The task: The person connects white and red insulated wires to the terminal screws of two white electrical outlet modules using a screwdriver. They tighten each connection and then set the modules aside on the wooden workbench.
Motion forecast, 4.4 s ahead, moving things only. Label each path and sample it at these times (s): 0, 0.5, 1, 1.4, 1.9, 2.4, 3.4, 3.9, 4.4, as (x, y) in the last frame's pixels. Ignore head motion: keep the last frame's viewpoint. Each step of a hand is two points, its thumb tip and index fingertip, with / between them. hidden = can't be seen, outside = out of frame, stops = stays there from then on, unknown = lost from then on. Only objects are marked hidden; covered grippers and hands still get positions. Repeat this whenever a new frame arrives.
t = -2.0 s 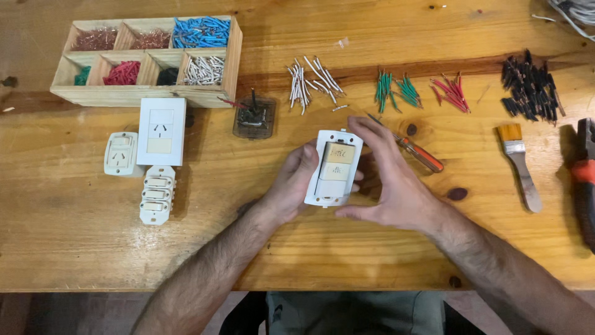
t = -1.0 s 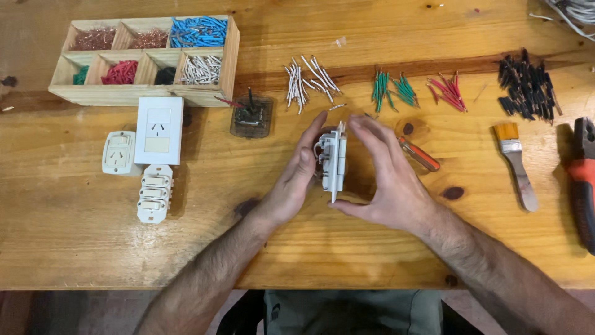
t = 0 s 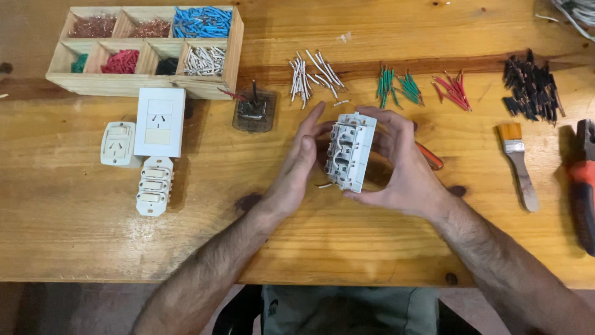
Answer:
short white insulated wire: (324, 186) (324, 186) (324, 186) (325, 188) (326, 191) (328, 193) (355, 182) (389, 185) (363, 179)
left hand: (304, 135)/(323, 100) (326, 153)/(330, 122) (328, 152)/(332, 121) (332, 174)/(322, 169) (325, 194)/(319, 187) (326, 200)/(322, 190) (347, 191)/(351, 182) (347, 183)/(344, 178) (355, 192)/(359, 183)
right hand: (346, 198)/(374, 114) (357, 188)/(367, 116) (359, 187)/(364, 127) (358, 185)/(363, 128) (361, 184)/(365, 128) (367, 174)/(370, 149) (365, 184)/(364, 178) (392, 184)/(394, 182) (371, 186)/(369, 185)

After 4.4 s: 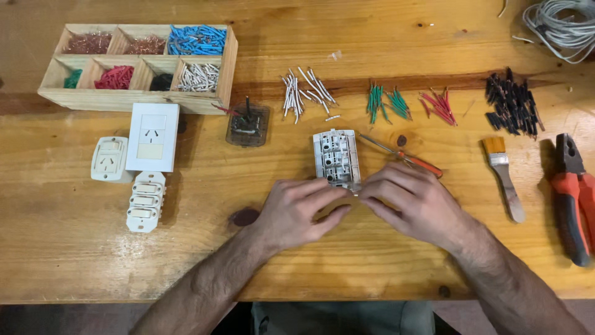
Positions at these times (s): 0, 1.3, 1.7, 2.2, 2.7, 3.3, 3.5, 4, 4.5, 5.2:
short white insulated wire: (355, 193) (350, 168) (348, 168) (346, 169) (347, 173) (343, 183) (345, 180) (343, 183) (354, 169) (349, 172)
left hand: (348, 205)/(351, 196) (329, 177)/(332, 163) (328, 178)/(332, 166) (329, 178)/(333, 168) (331, 177)/(331, 175) (333, 184)/(336, 182) (332, 183)/(336, 180) (334, 183)/(338, 182) (319, 164)/(321, 158) (327, 172)/(332, 169)
right hand: (362, 199)/(361, 198) (354, 171)/(354, 169) (352, 172)/(354, 169) (350, 171)/(351, 168) (351, 178)/(351, 175) (348, 181)/(347, 176) (346, 182)/(348, 173) (348, 182)/(346, 179) (355, 169)/(354, 165) (351, 171)/(350, 167)

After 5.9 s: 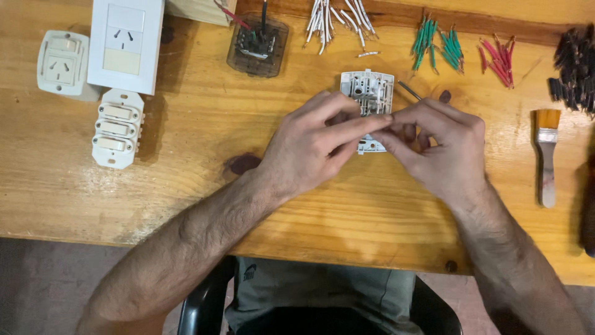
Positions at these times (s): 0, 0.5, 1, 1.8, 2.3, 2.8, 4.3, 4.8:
white three-module electrical outlet: (365, 112) (368, 110) (373, 108) (379, 107) (378, 109) (377, 108) (369, 110) (371, 111)
orange-handled screwdriver: (437, 112) (456, 114) (448, 134) (449, 135) (443, 137) (440, 133) (441, 134) (449, 137)
left hand: (360, 132)/(385, 118) (362, 137)/(384, 115) (365, 129)/(381, 115) (376, 116)/(385, 120) (380, 122)/(382, 117) (380, 122)/(381, 117) (371, 127)/(373, 125) (372, 127)/(376, 124)
right hand: (378, 127)/(392, 122) (463, 125)/(468, 114) (452, 138)/(454, 129) (442, 147)/(443, 131) (431, 141)/(437, 135) (419, 145)/(429, 131) (412, 151)/(423, 135) (415, 144)/(425, 139)

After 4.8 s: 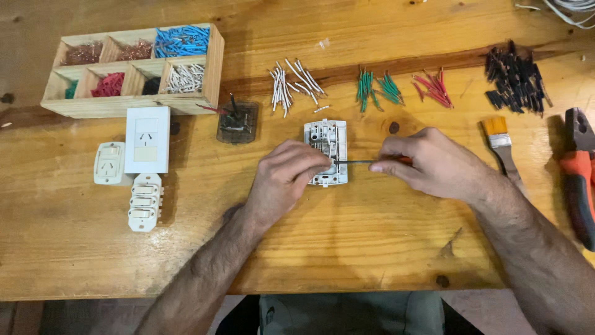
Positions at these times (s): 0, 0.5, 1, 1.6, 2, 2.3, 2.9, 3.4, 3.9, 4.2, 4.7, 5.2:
white three-module electrical outlet: (326, 153) (326, 152) (327, 152) (344, 172) stops
short white insulated wire: (330, 163) (349, 181) stops
orange-handled screwdriver: (381, 162) (396, 142) (382, 146) (382, 141) stops
short red insulated wire: hidden hidden hidden hidden hidden (440, 103) (356, 148) (335, 164) (336, 168) (333, 169) (335, 176) (332, 174)
left hand: (328, 165)/(328, 162) (321, 176)/(314, 143) (327, 176)/(310, 119) (339, 201)/(332, 139) (339, 213)/(335, 143) (335, 201)/(332, 143) (329, 167)/(323, 141) (329, 168)/(331, 155) (327, 168)/(329, 154) (324, 165)/(325, 151) (329, 175)/(333, 169) (329, 170)/(332, 164)
right hand: (374, 171)/(385, 165) (388, 151)/(396, 133) (381, 157)/(380, 139) (426, 114)/(438, 107) (445, 111)/(450, 103) (448, 112)/(451, 107) (374, 147)/(371, 142) (349, 165)/(350, 157) (348, 169)/(348, 171) (342, 181)/(343, 184) (341, 184)/(344, 185) (338, 185)/(336, 185)

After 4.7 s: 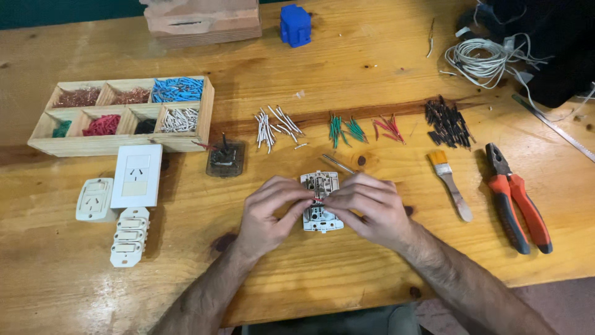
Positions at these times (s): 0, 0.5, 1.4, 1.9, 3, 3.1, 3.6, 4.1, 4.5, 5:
short red insulated wire: (317, 199) (315, 197) (303, 190) (302, 193) (311, 184) (312, 184) hidden hidden hidden (312, 185)
left hand: (312, 200)/(315, 194) (312, 195)/(314, 189) (293, 191)/(298, 185) (290, 189)/(296, 187) (295, 185)/(308, 178) (296, 185)/(308, 177) (303, 186)/(311, 178) (311, 184)/(317, 179) (313, 183)/(318, 180) (305, 184)/(315, 173)
right hand: (323, 205)/(325, 206) (321, 206)/(318, 205) (311, 191)/(312, 183) (310, 199)/(302, 191) (343, 173)/(347, 170) (344, 173)/(348, 169) (338, 181)/(339, 172) (328, 190)/(327, 178) (330, 191)/(327, 179) (354, 167)/(352, 155)

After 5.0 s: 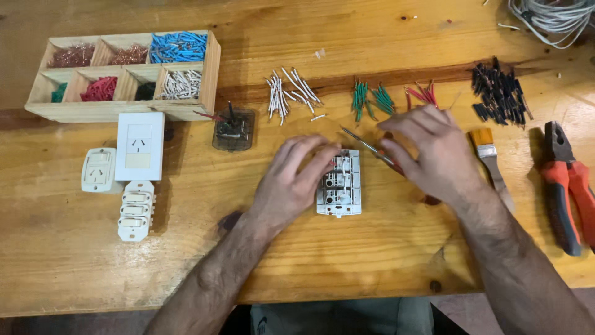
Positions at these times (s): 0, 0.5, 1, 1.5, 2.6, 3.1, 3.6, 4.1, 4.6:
short red insulated wire: hidden hidden hidden hidden hidden hidden hidden (358, 181) (349, 190)
left hand: (324, 163)/(336, 151) (317, 169)/(321, 156) (314, 170)/(320, 162) (313, 172)/(318, 164) (315, 170)/(317, 161) (312, 171)/(314, 162) (311, 170)/(313, 161) (347, 177)/(349, 168) (340, 181)/(342, 181)
right hand: (382, 144)/(380, 129) (435, 112)/(437, 100) (446, 113)/(443, 107) (439, 114)/(445, 108) (462, 95)/(467, 91) (441, 110)/(447, 113) (449, 105)/(455, 105) (364, 173)/(370, 166) (349, 190)/(356, 180)

